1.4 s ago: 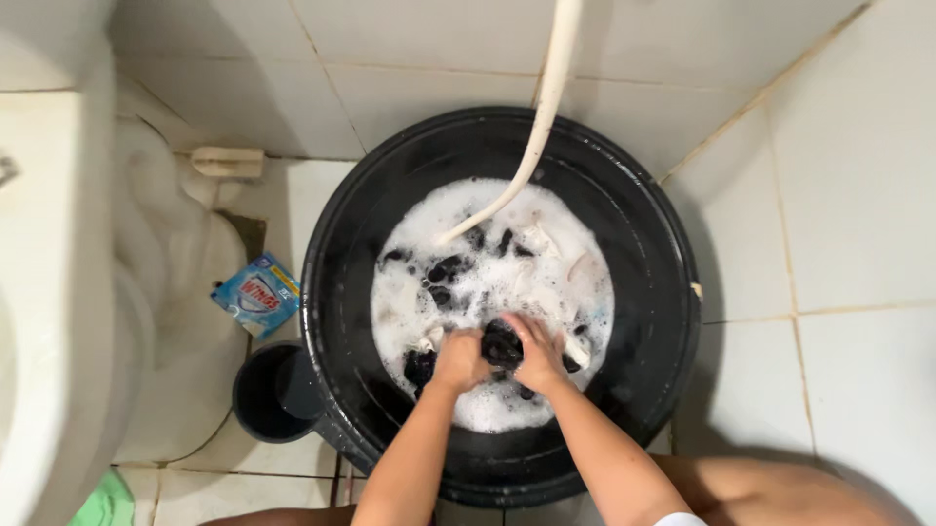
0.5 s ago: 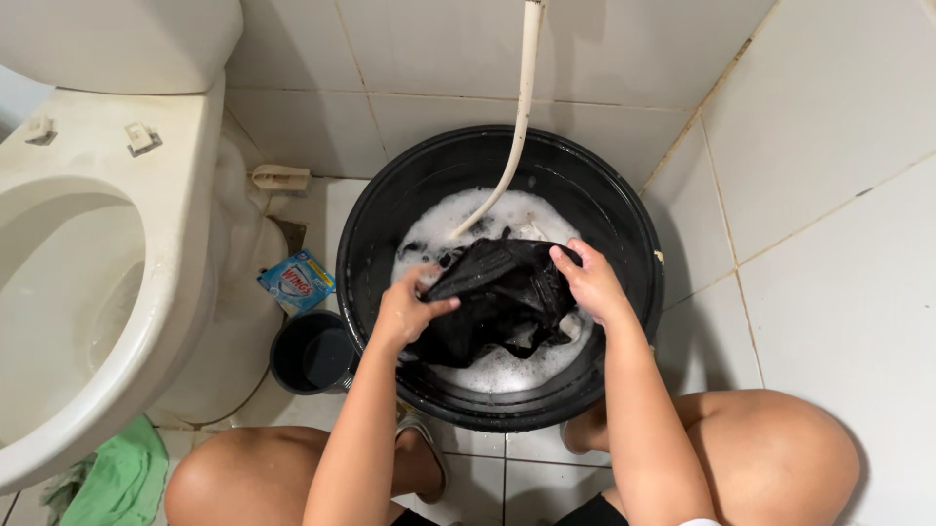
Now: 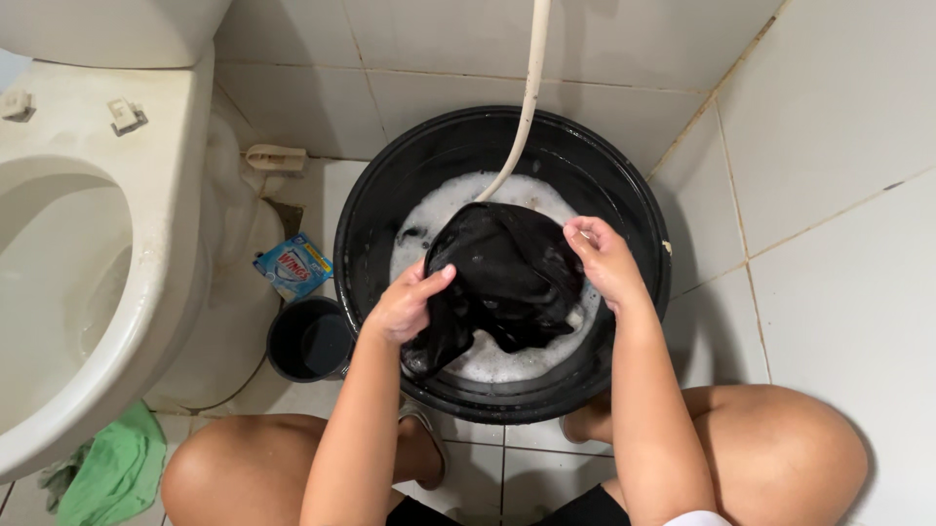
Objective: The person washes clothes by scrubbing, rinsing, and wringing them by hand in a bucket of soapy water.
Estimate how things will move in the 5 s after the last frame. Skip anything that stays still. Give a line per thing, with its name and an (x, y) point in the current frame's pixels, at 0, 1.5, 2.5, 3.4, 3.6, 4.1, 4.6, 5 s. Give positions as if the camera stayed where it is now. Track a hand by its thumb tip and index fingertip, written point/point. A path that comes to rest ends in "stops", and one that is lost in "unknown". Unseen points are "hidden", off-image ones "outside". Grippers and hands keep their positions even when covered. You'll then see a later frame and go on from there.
wet black garment: (502, 278) (483, 291) (515, 327) (510, 327) (497, 291) (466, 291) (503, 291) (501, 303)
left hand: (450, 270)/(464, 254) (433, 222)/(435, 205) (504, 299)/(492, 304) (505, 247)/(501, 264) (530, 287)/(523, 305) (405, 222)/(381, 213) (530, 297)/(523, 281) (505, 293)/(497, 283)
right hand: (568, 230)/(565, 227) (516, 250)/(485, 264) (505, 263)/(502, 247) (509, 279)/(497, 282) (516, 275)/(496, 283) (501, 324)/(507, 321) (522, 267)/(498, 263) (507, 274)/(490, 281)

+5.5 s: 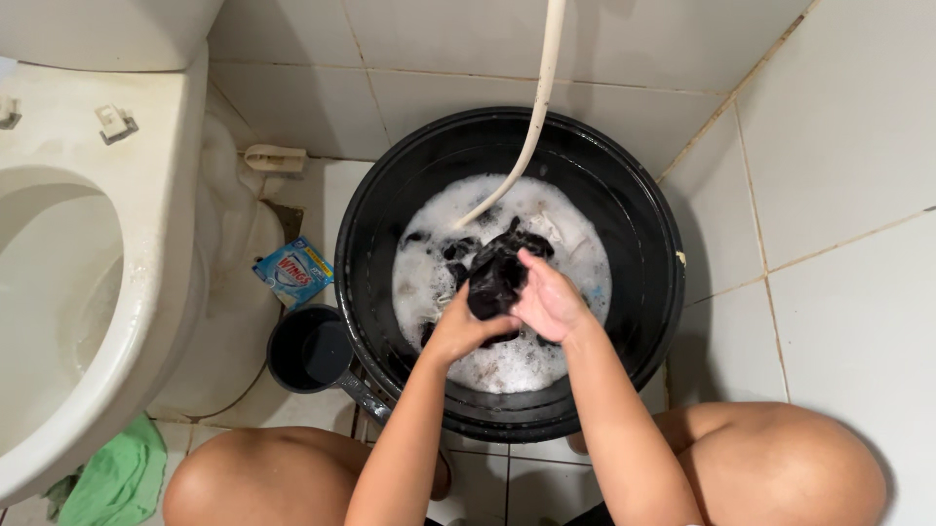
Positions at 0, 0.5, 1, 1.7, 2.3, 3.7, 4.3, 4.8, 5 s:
wet black garment: (497, 275) (470, 294) (490, 338) (509, 351) (496, 347) (516, 311) (502, 318) (504, 333) (490, 293)
left hand: (506, 321)/(490, 282) (432, 251)/(413, 224) (445, 271)/(439, 274) (497, 345)/(485, 323) (470, 315)/(452, 301) (497, 279)/(492, 256) (581, 308)/(543, 274) (507, 251)/(491, 258) (452, 199)/(434, 200)
right hand: (521, 248)/(491, 253) (517, 275)/(501, 277) (508, 305)/(515, 311) (501, 376)/(510, 320) (511, 341)/(527, 318) (513, 274)/(503, 279) (563, 250)/(536, 270) (508, 275)/(498, 277) (502, 279)/(485, 281)

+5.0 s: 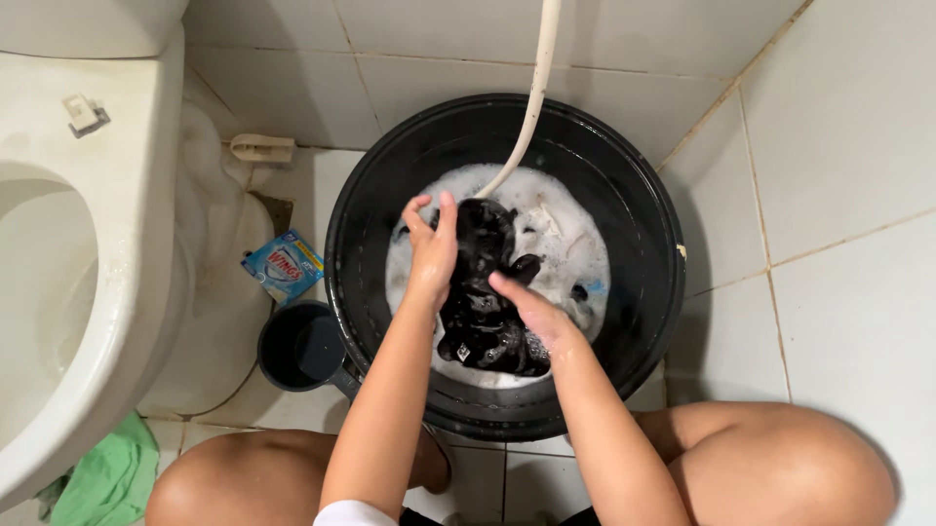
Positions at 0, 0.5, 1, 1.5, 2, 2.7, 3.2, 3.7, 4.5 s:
wet black garment: (484, 292) (530, 282) (491, 270) (491, 280) (485, 272) (510, 302) (499, 293) (505, 305) (505, 318)
left hand: (445, 196)/(427, 196) (488, 308)/(493, 305) (533, 294)/(522, 297) (466, 240)/(442, 254) (423, 283)/(425, 235) (504, 287)/(485, 279) (567, 338)/(554, 324) (510, 272)/(493, 296) (509, 349)/(479, 299)
right hand: (496, 278)/(480, 279) (565, 257)/(537, 253) (528, 277)/(491, 280) (516, 260)/(495, 259) (536, 271)/(529, 266) (517, 272)/(495, 280) (550, 299)/(531, 275) (509, 274)/(493, 291) (507, 354)/(508, 292)

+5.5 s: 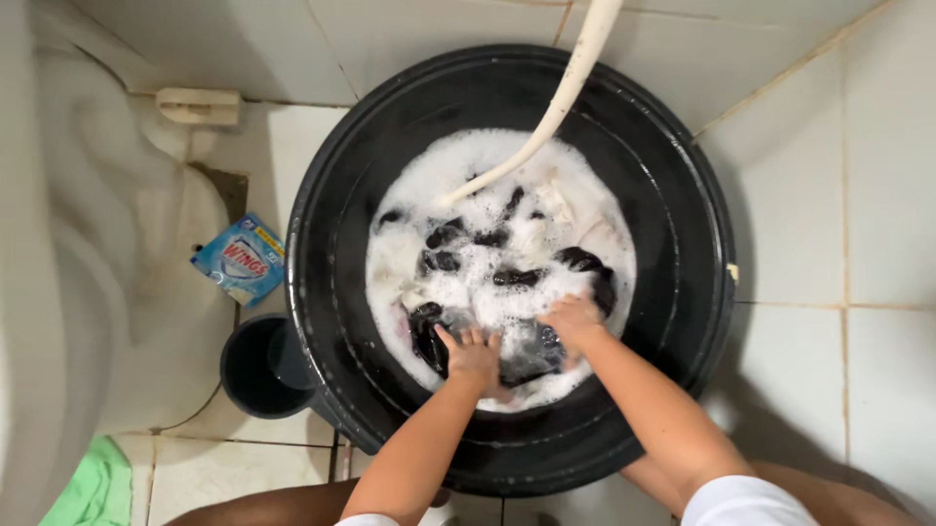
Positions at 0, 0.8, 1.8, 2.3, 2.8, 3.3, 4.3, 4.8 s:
wet black garment: (515, 333) (544, 305) (514, 305) (501, 308) (485, 324) (489, 303) (521, 336) (513, 307)
left hand: (509, 398)/(492, 333) (558, 290)/(547, 287) (437, 339)/(445, 265) (479, 237)/(469, 252) (444, 256)/(451, 236) (432, 276)/(421, 253) (473, 322)/(476, 299) (603, 361)/(575, 362)
right hand: (554, 333)/(542, 321) (582, 241)/(543, 221) (624, 237)/(599, 234) (526, 267)/(493, 272) (510, 297)/(488, 289) (538, 274)/(517, 282) (581, 308)/(550, 287) (541, 311)/(545, 259)

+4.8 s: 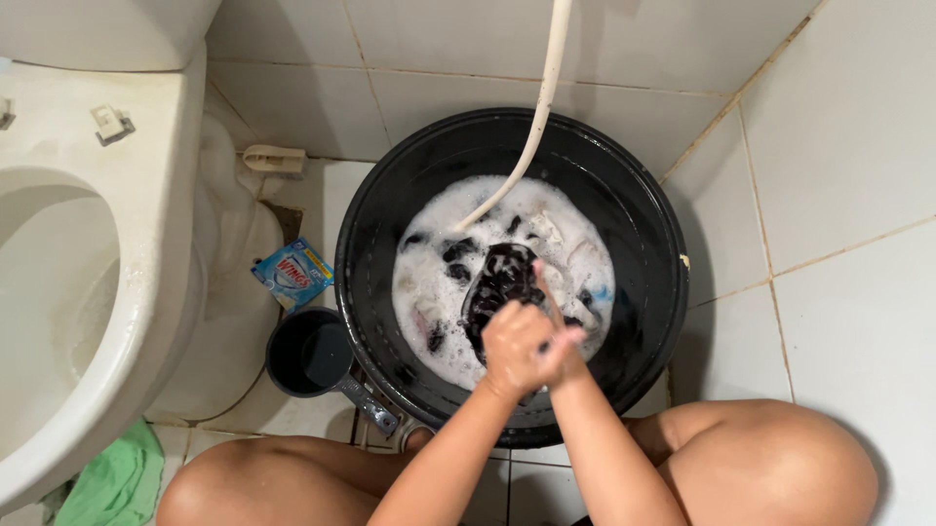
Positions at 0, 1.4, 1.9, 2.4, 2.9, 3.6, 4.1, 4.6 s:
wet black garment: (502, 297) (506, 358) (492, 315) (494, 296) (495, 281) (495, 337) (478, 319) (490, 313)
left hand: (564, 323)/(545, 329) (527, 272)/(511, 283) (486, 245)/(467, 235) (487, 304)/(490, 294) (446, 288)/(442, 282) (494, 303)/(487, 299) (425, 271)/(414, 284) (434, 263)/(436, 262)
right hand: (525, 307)/(529, 269) (524, 295)/(495, 295) (535, 282)/(506, 273) (563, 254)/(520, 252) (550, 265)/(531, 258) (494, 320)/(501, 294) (506, 289)/(551, 298) (524, 278)/(546, 247)

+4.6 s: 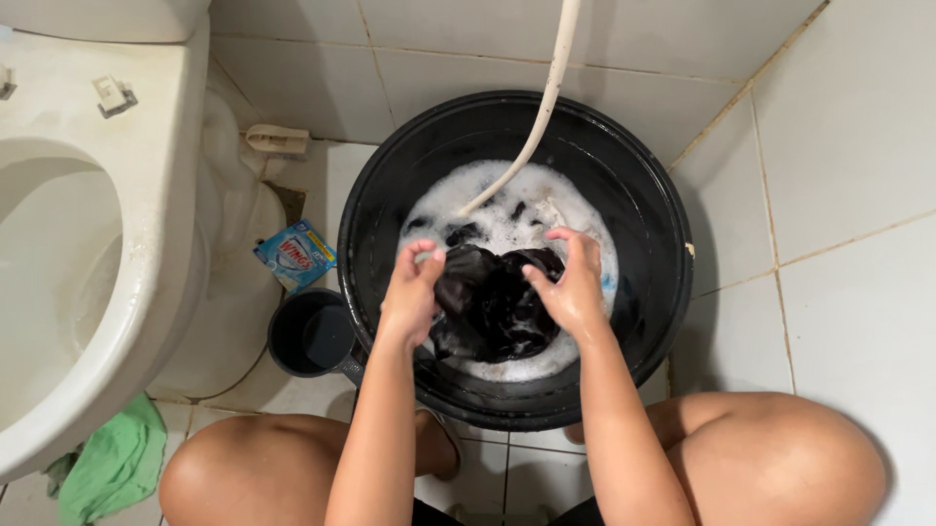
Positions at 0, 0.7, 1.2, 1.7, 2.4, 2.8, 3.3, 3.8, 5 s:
wet black garment: (494, 302) (495, 316) (502, 317) (522, 297) (541, 306) (529, 322) (506, 315) (521, 306) (482, 289)
left hand: (438, 252)/(441, 251) (469, 285)/(467, 279) (504, 305)/(488, 303) (443, 307)/(431, 312) (481, 309)/(477, 319) (462, 302)/(460, 311) (443, 306)/(440, 315) (499, 314)/(489, 290) (443, 243)/(435, 231)
right hand: (529, 268)/(552, 236) (512, 277)/(502, 293) (500, 280)/(515, 288) (554, 245)/(554, 261) (494, 323)/(491, 281) (483, 309)/(492, 293) (508, 280)/(519, 264) (535, 255)/(545, 257) (515, 315)/(514, 292)

